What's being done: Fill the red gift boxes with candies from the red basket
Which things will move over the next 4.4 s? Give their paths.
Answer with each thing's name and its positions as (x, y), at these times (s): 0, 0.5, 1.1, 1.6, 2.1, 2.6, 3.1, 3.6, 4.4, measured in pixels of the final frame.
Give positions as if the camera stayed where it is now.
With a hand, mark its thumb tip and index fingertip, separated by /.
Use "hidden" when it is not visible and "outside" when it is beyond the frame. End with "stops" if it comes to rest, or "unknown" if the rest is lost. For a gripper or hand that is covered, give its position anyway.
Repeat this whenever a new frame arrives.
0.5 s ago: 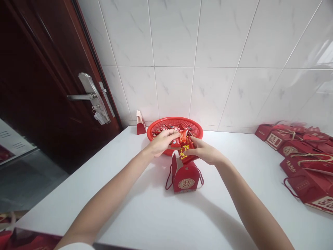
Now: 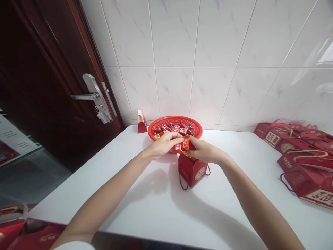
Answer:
red gift box with cord handles: (193, 170) (194, 170) (195, 170) (195, 172) (194, 173) (194, 175) (195, 175) (197, 174) (200, 173)
handful of red wrapped candies: (184, 145) (192, 145) (189, 157) (191, 161) (188, 165) (192, 165) (193, 165) (197, 165) (201, 163)
left hand: (188, 139)/(183, 143) (198, 140)/(193, 144) (195, 154)/(184, 156) (194, 159)/(185, 161) (194, 160)/(182, 163) (187, 156)/(185, 161) (187, 158)/(186, 162) (189, 158)/(194, 164) (198, 164)/(198, 151)
right hand: (188, 153)/(188, 148) (193, 148)/(193, 144) (196, 149)/(199, 144) (201, 152)/(197, 147) (198, 159)/(199, 159) (201, 168)/(200, 164) (200, 170)/(201, 165) (203, 171)/(200, 165) (204, 166)/(199, 160)

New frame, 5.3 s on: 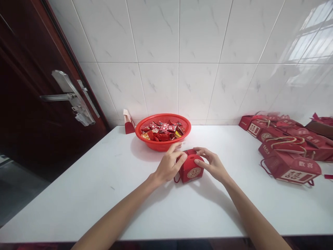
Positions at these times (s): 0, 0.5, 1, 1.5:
red gift box with cord handles: (190, 167) (189, 164) (185, 162) (185, 163)
left hand: (185, 155)/(187, 157) (186, 158)/(185, 157) (180, 158)/(181, 154) (182, 159)/(181, 151)
right hand: (194, 159)/(196, 159) (191, 159)/(193, 146) (195, 156)/(195, 150) (194, 154)/(192, 153)

